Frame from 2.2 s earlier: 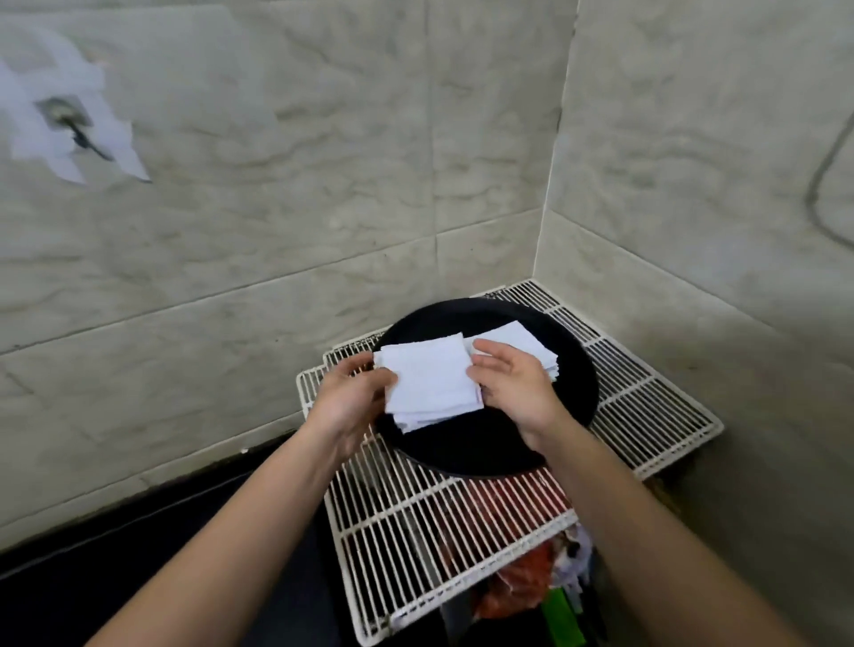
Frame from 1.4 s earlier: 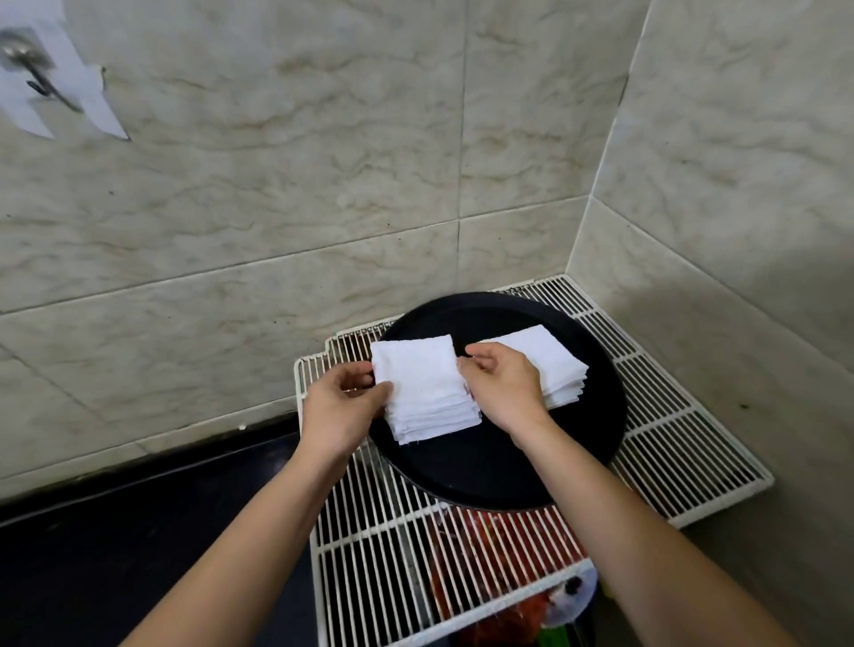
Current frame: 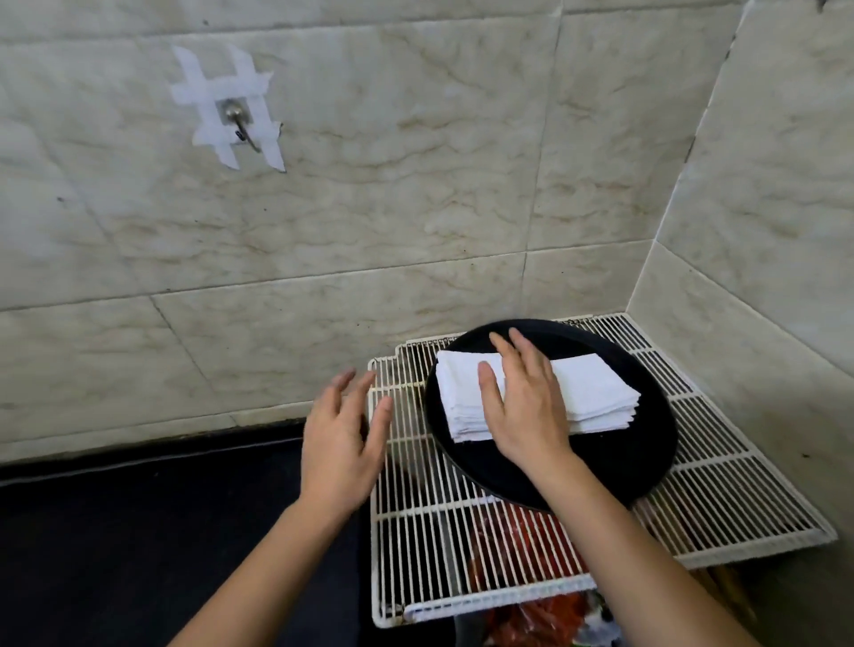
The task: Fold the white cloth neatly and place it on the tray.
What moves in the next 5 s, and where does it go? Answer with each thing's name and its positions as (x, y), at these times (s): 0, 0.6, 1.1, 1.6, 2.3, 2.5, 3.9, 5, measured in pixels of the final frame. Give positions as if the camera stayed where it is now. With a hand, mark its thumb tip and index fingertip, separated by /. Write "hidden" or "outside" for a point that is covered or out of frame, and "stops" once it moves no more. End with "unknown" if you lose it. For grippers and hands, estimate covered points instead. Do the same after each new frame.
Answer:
left hand: (386, 401)/(372, 372) outside unknown
right hand: (489, 366)/(496, 339) outside/(27, 452) unknown

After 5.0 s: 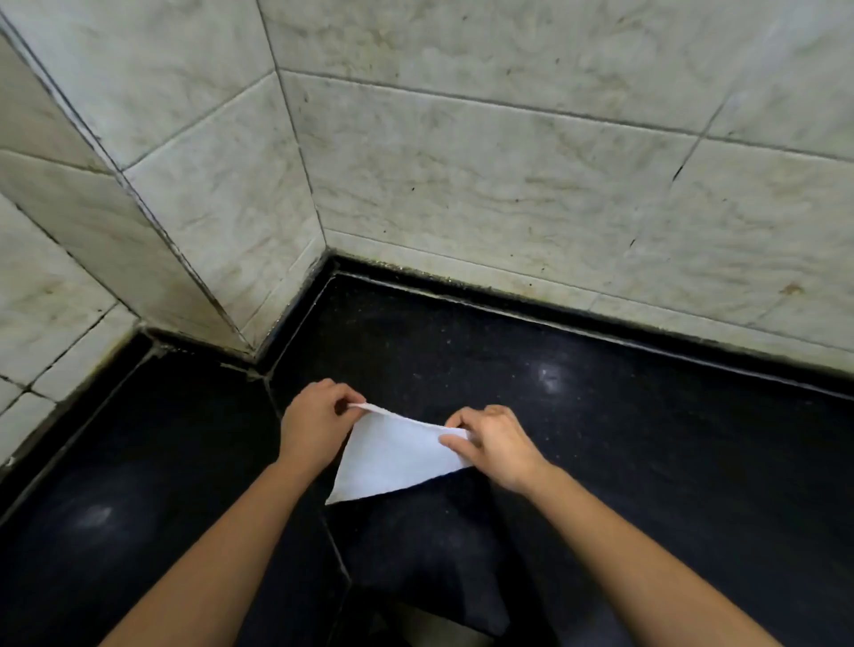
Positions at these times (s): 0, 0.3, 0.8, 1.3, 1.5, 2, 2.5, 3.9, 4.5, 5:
white square cloth: (394, 455) (461, 368) (484, 438) (479, 493) (481, 490) (478, 462) (476, 454) (478, 470) (476, 486) (469, 490)
left hand: (363, 405)/(363, 402) (387, 334)/(390, 328) (402, 486)/(410, 476) (407, 554)/(408, 549) (417, 538)/(414, 533) (421, 435)/(418, 428) (444, 442)/(439, 416) (437, 463)/(426, 438) (486, 435)/(495, 410) (500, 429)/(518, 420)
right hand: (451, 432)/(453, 426) (535, 351)/(531, 348) (553, 491)/(548, 487) (556, 565)/(549, 548) (561, 558)/(560, 554) (544, 449)/(546, 443) (523, 441)/(532, 415) (531, 476)/(541, 481) (534, 467)/(540, 473) (532, 477)/(534, 475)

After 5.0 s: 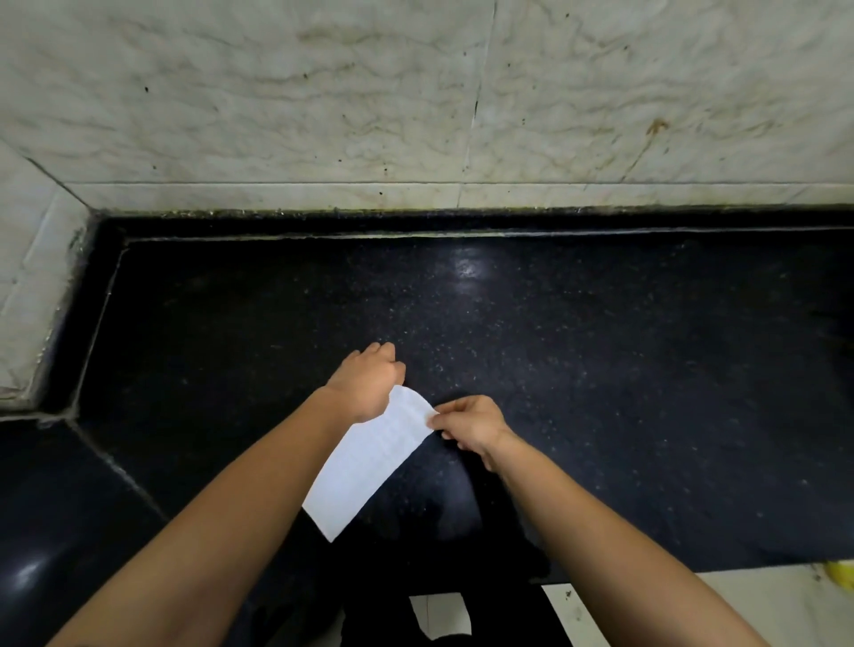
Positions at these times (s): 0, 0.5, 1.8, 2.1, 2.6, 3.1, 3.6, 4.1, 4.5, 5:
white square cloth: (370, 459) (396, 351) (397, 456) (396, 444) (395, 423) (395, 421) (394, 420) (396, 431) stops
left hand: (383, 384)/(401, 365) (362, 323)/(365, 315) (365, 522)/(364, 518) (358, 434)/(360, 426) (360, 401)/(357, 397) (352, 411)/(337, 407) (367, 434)/(351, 421) (372, 445)/(353, 427) (362, 453)/(342, 436) (370, 456)/(352, 436)
right hand: (428, 424)/(430, 421) (444, 329)/(444, 328) (442, 514)/(454, 508) (429, 424)/(434, 428) (429, 391)/(432, 398) (437, 405)/(441, 430) (417, 436)/(416, 435) (416, 448)/(415, 459) (421, 447)/(431, 472) (437, 448)/(453, 463)

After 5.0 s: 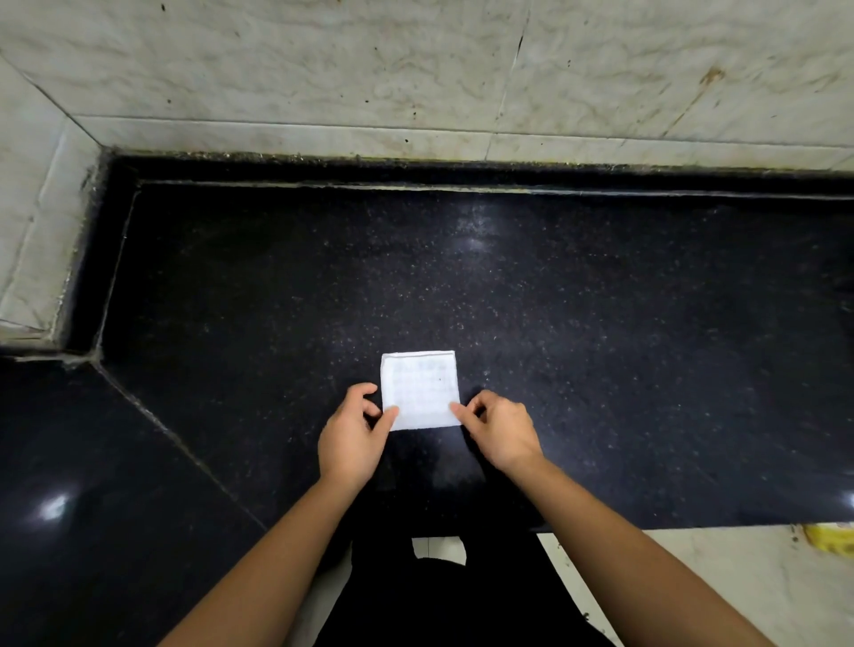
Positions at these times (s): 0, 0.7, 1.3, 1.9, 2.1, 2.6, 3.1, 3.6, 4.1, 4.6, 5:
white square cloth: (420, 390) (420, 385) (416, 404) (417, 423) (419, 428) (415, 433) (391, 373) (410, 438) (721, 583) outside outside
left hand: (391, 409)/(373, 389) (407, 404)/(394, 352) (389, 400)/(365, 378) (404, 390)/(403, 359) (427, 386)/(444, 351) (403, 393)/(411, 389) (354, 351)/(348, 320) (370, 442)/(363, 375) (694, 600)/(716, 507) outside outside
right hand: (456, 404)/(471, 419) (434, 401)/(447, 345) (466, 395)/(477, 381) (446, 415)/(454, 409) (442, 425)/(457, 420) (444, 426)/(453, 426) (424, 326)/(404, 346) (444, 455)/(467, 375) (785, 598)/(807, 529) outside outside

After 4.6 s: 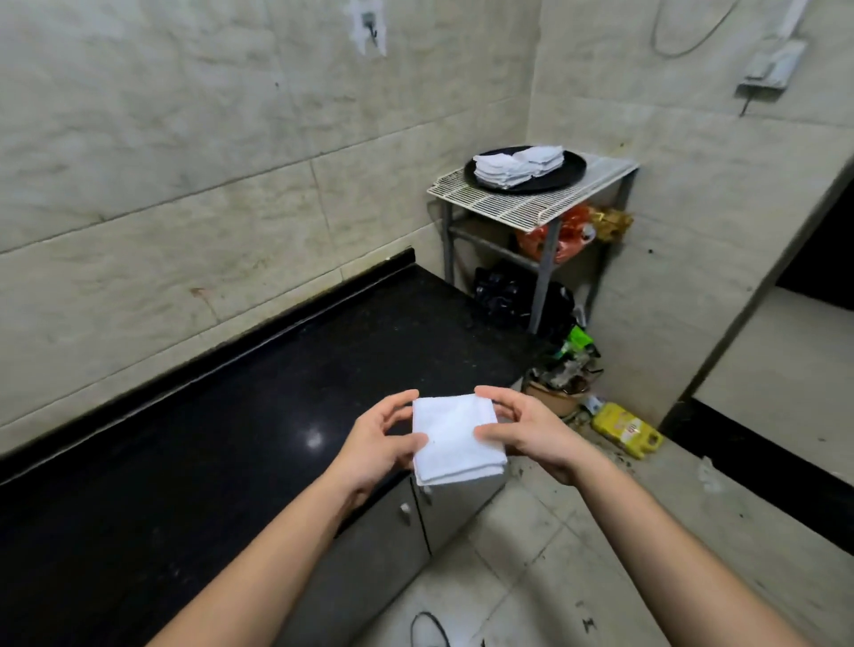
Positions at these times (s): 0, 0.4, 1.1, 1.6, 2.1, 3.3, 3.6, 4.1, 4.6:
white square cloth: (498, 161) (498, 161) (498, 161) (498, 161) (498, 161) (498, 161) (498, 161) (510, 167) (517, 159)
white square cloth: (456, 438) (535, 350) (584, 197) (567, 146) (544, 154) (546, 153) stops
left hand: (430, 439)/(425, 395) (504, 359)/(499, 322) (566, 200)/(561, 179) (566, 145)/(546, 132) (541, 154)/(523, 145) (546, 161)/(545, 155) (529, 130)/(512, 124) (515, 167)/(502, 158) (514, 150)/(496, 141)
right hand: (481, 433)/(478, 391) (556, 367)/(546, 327) (604, 202)/(603, 175) (584, 138)/(579, 127) (560, 150)/(554, 143) (567, 152)/(559, 153) (570, 140)/(561, 143) (559, 152)/(551, 147) (552, 138)/(547, 128)

